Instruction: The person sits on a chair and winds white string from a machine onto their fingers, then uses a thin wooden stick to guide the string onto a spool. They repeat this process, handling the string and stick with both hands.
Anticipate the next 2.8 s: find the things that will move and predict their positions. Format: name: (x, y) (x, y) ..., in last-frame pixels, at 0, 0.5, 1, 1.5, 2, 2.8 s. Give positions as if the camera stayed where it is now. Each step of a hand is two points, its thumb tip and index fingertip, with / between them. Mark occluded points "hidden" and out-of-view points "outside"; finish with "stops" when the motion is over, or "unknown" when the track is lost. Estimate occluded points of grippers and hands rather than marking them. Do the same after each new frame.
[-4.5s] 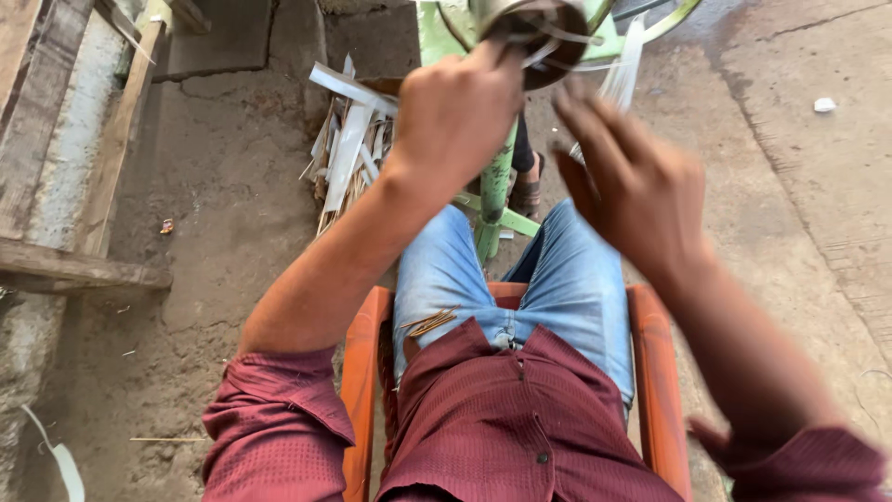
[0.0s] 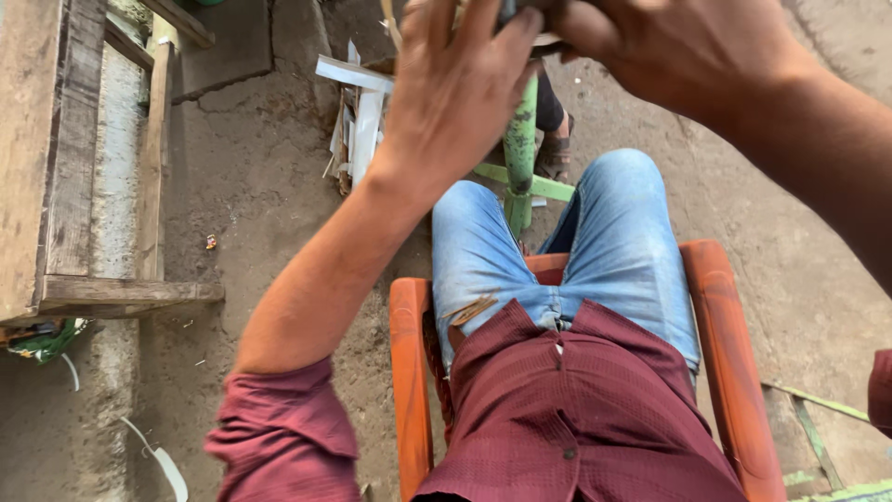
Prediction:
coil of white string: hidden hidden hidden (405, 58) (404, 64) (564, 163)
cylindrical metal motor housing: (537, 17) (527, 8) outside outside (503, 2) (433, 47)
left hand: (522, 61)/(523, 15) (491, 35)/(474, 17) (474, 36)/(479, 8) (490, 38)/(492, 16) outside (504, 144)/(511, 127)

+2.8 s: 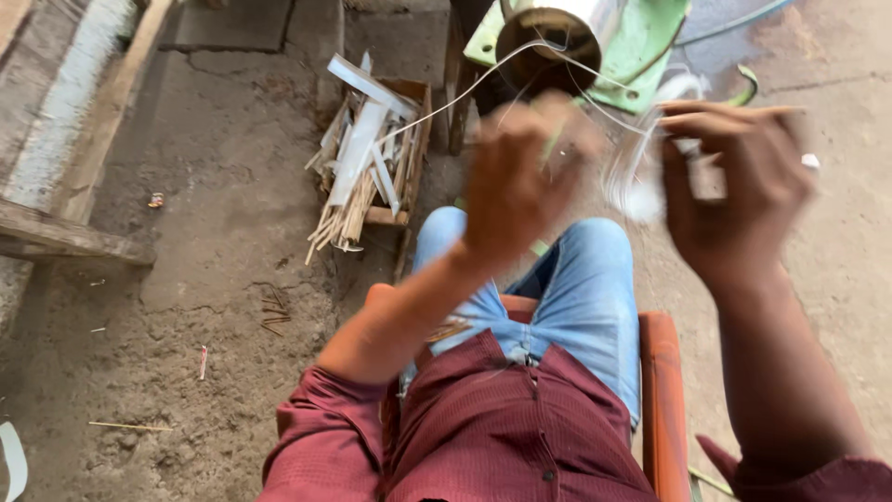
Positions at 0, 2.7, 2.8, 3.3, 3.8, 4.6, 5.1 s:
coil of white string: (644, 165) hidden (737, 126) stops
right hand: (666, 136)/(670, 130) (619, 166)/(648, 127) (652, 213)/(666, 177) (698, 338)/(664, 349) (680, 343)/(688, 349) (687, 311)/(676, 301) (693, 355)/(670, 321)

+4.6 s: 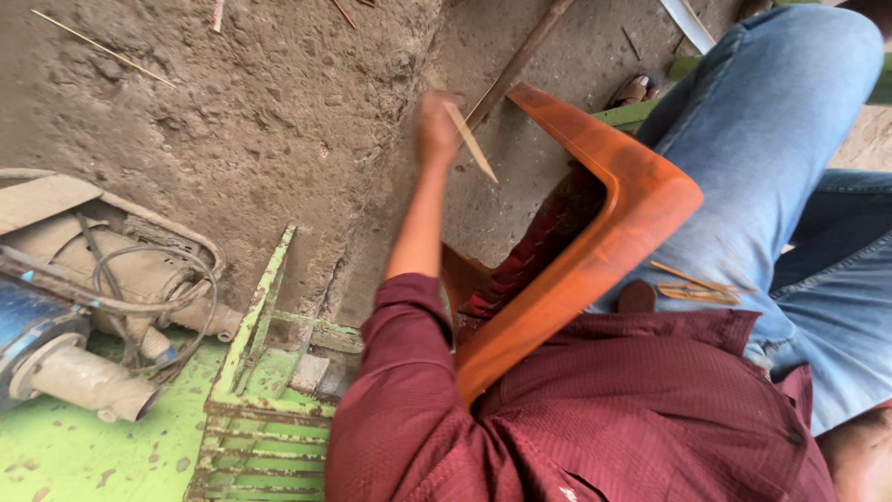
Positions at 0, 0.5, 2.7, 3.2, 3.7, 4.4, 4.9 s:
thin wooden stick: (470, 141) (570, 236) outside outside outside outside outside
left hand: (452, 98)/(461, 98) (677, 283)/(690, 280) unknown
right hand: (796, 333)/(786, 312) (858, 442)/(869, 399) outside outside outside outside outside

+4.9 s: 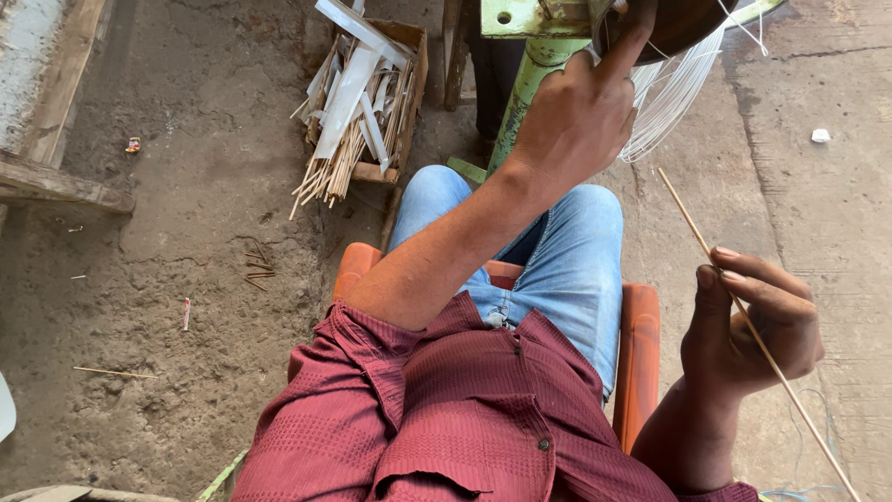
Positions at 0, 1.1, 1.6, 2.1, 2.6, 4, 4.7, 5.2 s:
thin wooden stick: (757, 335) (857, 330) (847, 329) (836, 339) (788, 315) (805, 143) (810, 127) (792, 220)
cylindrical metal motor housing: (666, 17) (666, 17) (666, 17) (666, 17) (666, 17) outside outside outside
left hand: (619, 97)/(591, 100) (618, 103)/(589, 98) (617, 100)/(589, 98) (621, 102)/(592, 96) (615, 96)/(589, 98) (663, 99)/(633, 114) (646, 103)/(628, 114) (655, 72)/(665, 59)
right hand: (705, 268)/(734, 284) (849, 324)/(860, 338) (840, 319)/(864, 329) (816, 309)/(853, 320) (760, 265)/(797, 291) (703, 7)/(718, 25) (720, 5)/(718, 24) (731, 24)/(725, 42)

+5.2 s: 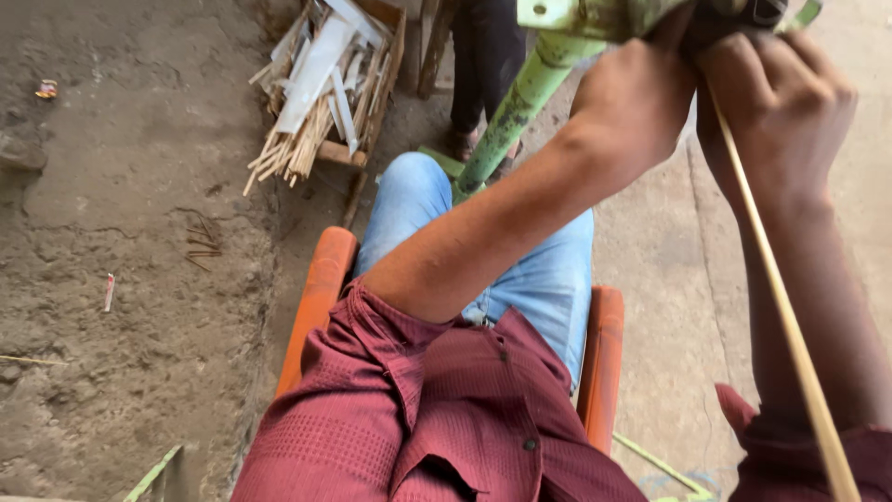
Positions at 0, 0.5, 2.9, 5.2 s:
thin wooden stick: (769, 265) (725, 300) (664, 256) (636, 266)
cylindrical metal motor housing: (714, 17) (684, 37) (655, 71) (651, 83)
left hand: (646, 108)/(655, 97) (613, 107)/(616, 97) (574, 121)/(568, 118) (584, 75)/(594, 60)
right hand: (734, 77)/(726, 93) (726, 67)/(720, 91) (666, 80)/(678, 79) (672, 88)/(669, 80)

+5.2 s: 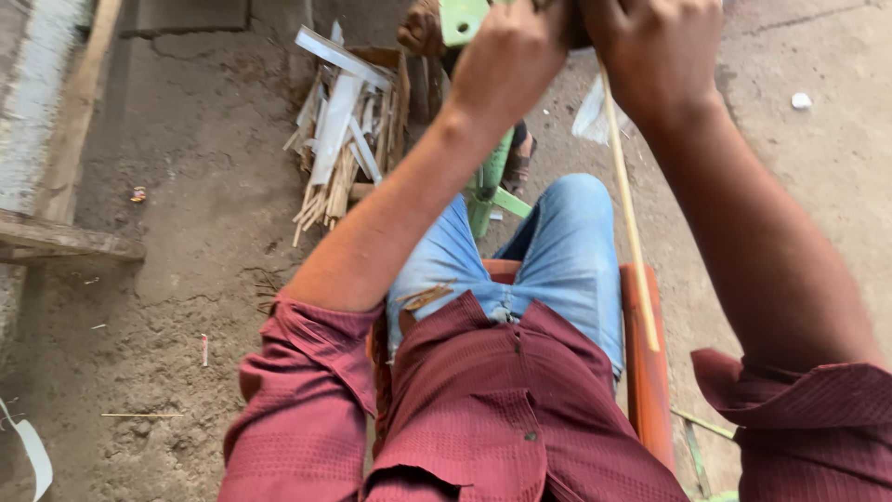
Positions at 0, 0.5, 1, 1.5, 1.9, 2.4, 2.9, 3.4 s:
thin wooden stick: (624, 195) (611, 108) (798, 227) (788, 335) (749, 210) (711, 148) (714, 141) (701, 159)
cylindrical metal motor housing: (578, 14) outside outside outside (569, 1) outside outside (540, 3)
left hand: (533, 28)/(539, 11) (551, 28)/(556, 2) (558, 31)/outside (567, 44)/outside (513, 61)/outside (518, 58)/(525, 25) (521, 60)/(525, 23) (522, 60)/(534, 8)
right hand: (609, 12)/(603, 6) outside (740, 189)/(771, 197) (706, 231)/(708, 216) (673, 142)/(698, 146) (578, 8)/(592, 17) (577, 7)/(583, 3) (574, 4)/(581, 8)

